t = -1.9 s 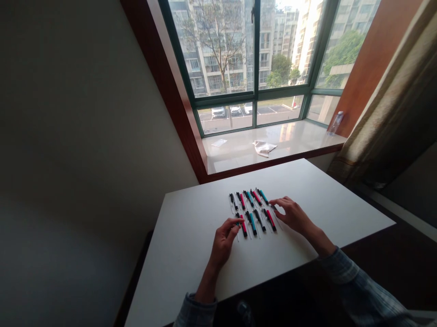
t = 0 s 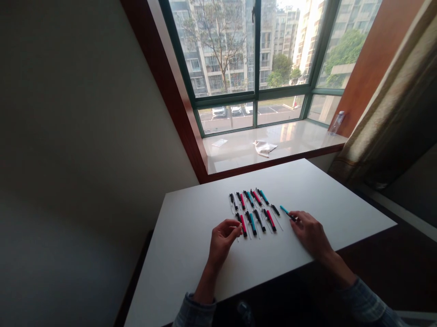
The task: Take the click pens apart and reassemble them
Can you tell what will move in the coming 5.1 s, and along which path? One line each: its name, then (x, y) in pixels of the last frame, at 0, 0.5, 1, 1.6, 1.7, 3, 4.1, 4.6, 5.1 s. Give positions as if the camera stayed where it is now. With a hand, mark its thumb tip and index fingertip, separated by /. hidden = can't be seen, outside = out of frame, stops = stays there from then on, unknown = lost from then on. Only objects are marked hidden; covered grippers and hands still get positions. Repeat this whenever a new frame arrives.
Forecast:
teal pen barrel: (287, 213) (278, 215) stops
black pen grip section: (231, 198) (231, 198) (231, 198) (231, 198) (231, 198) (231, 198) (231, 196) (222, 191) (219, 196)
left hand: (243, 227)/(241, 226) (246, 228)/(242, 229) (249, 233)/(248, 232) (242, 225)/(241, 222) (241, 225)/(241, 222) (219, 190)/(220, 188) (219, 191)/(220, 191) (226, 193)/(224, 192) (223, 196)/(223, 195)
right hand: (291, 220)/(288, 215) (285, 226)/(280, 221) (249, 233)/(247, 229) (279, 214)/(277, 213) (279, 215)/(276, 214) (242, 190)/(237, 180) (232, 202)/(226, 193) (224, 198)/(218, 188) (230, 194)/(227, 193)

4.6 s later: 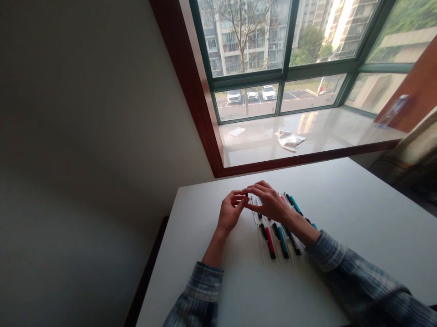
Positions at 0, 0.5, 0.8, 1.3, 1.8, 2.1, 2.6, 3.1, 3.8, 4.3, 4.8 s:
clear pen barrel with black clip: (259, 213) (259, 213) (259, 213) (259, 213) (259, 213) (259, 213) (259, 213) (259, 213) (259, 213) (259, 213) (255, 203)
right hand: (246, 204)/(240, 191) (251, 197)/(248, 195) (251, 192)/(249, 191) (252, 195)/(249, 193) (252, 196)/(249, 194) (253, 196)/(253, 197) (252, 199)/(253, 200) (252, 202)/(254, 201) (253, 201)/(255, 204) (261, 218)/(249, 192) (258, 214)/(248, 187)

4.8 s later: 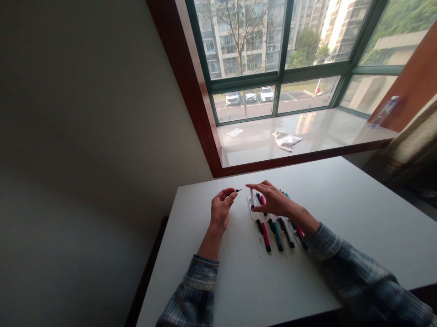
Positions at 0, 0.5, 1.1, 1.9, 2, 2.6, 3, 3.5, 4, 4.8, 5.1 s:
black pen grip section: (236, 191) (233, 188) (232, 188) (241, 196) (241, 196) (241, 199) (232, 191) (227, 189) (240, 199) (232, 190) (226, 191)
clear pen barrel with black clip: (252, 200) (241, 200) (238, 193) (238, 198) (239, 198) (240, 201) (234, 190) (230, 188) (240, 201) (235, 195) (230, 197)
thin ink refill: (249, 207) (249, 207) (249, 207) (249, 207) (249, 207) (249, 207) (251, 209) (241, 205) (257, 183) (231, 183) (226, 182)
left hand: (238, 193)/(235, 190) (240, 190)/(239, 189) (240, 191)/(237, 186) (247, 198)/(246, 194) (248, 198)/(247, 195) (249, 201)/(248, 197) (238, 193)/(236, 189) (233, 190)/(230, 187) (246, 199)/(246, 197) (238, 192)/(234, 188) (233, 192)/(230, 188)
right hand: (254, 211)/(245, 184) (244, 211)/(237, 185) (251, 207)/(245, 195) (256, 187)/(250, 185) (256, 186)/(249, 185) (249, 196)/(246, 192) (249, 206)/(253, 208) (250, 205)/(249, 209) (254, 185)/(256, 185) (252, 197)/(247, 198) (248, 200)/(247, 204)

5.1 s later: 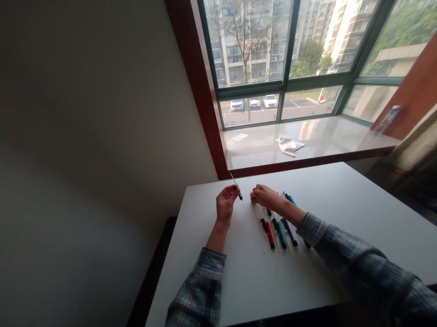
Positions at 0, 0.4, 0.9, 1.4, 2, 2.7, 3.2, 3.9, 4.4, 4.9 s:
black pen grip section: (234, 189) (243, 194) (246, 197) (250, 198) (263, 180) (272, 185) (271, 185) (271, 184) (271, 183) (263, 191)
clear pen barrel with black clip: (239, 193) (242, 198) (244, 200) (248, 200) (251, 197) (242, 194) (243, 195) (244, 196) (243, 196) (247, 198)
thin ink refill: (234, 181) (253, 188) (259, 191) (260, 192) (261, 190) (256, 189) (257, 189) (257, 190) (258, 190) (256, 194)
left hand: (240, 190)/(238, 187) (247, 196)/(248, 193) (252, 198)/(253, 195) (257, 200)/(257, 196) (256, 198)/(255, 193) (248, 194)/(249, 192) (249, 195)/(250, 193) (249, 195)/(250, 193) (249, 195)/(250, 193) (254, 197)/(254, 195)
right hand: (254, 199)/(253, 203) (271, 183)/(269, 179) (269, 185)/(271, 180) (262, 193)/(262, 187) (272, 182)/(270, 180) (270, 183)/(269, 185) (269, 183)/(268, 185) (270, 184)/(268, 183) (270, 185)/(267, 183) (263, 193)/(260, 190)

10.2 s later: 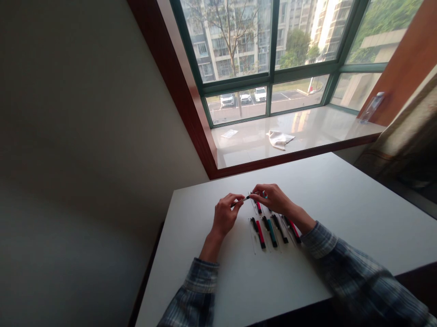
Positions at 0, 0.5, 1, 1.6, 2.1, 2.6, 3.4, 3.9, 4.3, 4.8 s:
black pen grip section: (250, 196) (249, 196) (250, 197) (243, 208) (243, 202) (213, 216) hidden hidden hidden hidden
clear pen barrel with black clip: (237, 202) (236, 201) (237, 201) (228, 206) (235, 186) (213, 196) (204, 202) stops
left hand: (243, 201)/(246, 199) (242, 202)/(244, 199) (242, 201)/(245, 200) (215, 190)/(216, 178) (242, 196)/(236, 193) (213, 204)/(213, 202) (204, 209)/(204, 207) (212, 200)/(212, 198) (217, 199)/(220, 197) (221, 202)/(227, 199)
right hand: (251, 196)/(254, 197) (251, 198)/(251, 194) (251, 198)/(253, 197) (244, 211)/(247, 210) (240, 210)/(248, 212) (260, 195)/(255, 188) (260, 216)/(250, 190) (261, 217)/(249, 192) (260, 202)/(249, 186) (258, 202)/(247, 189)

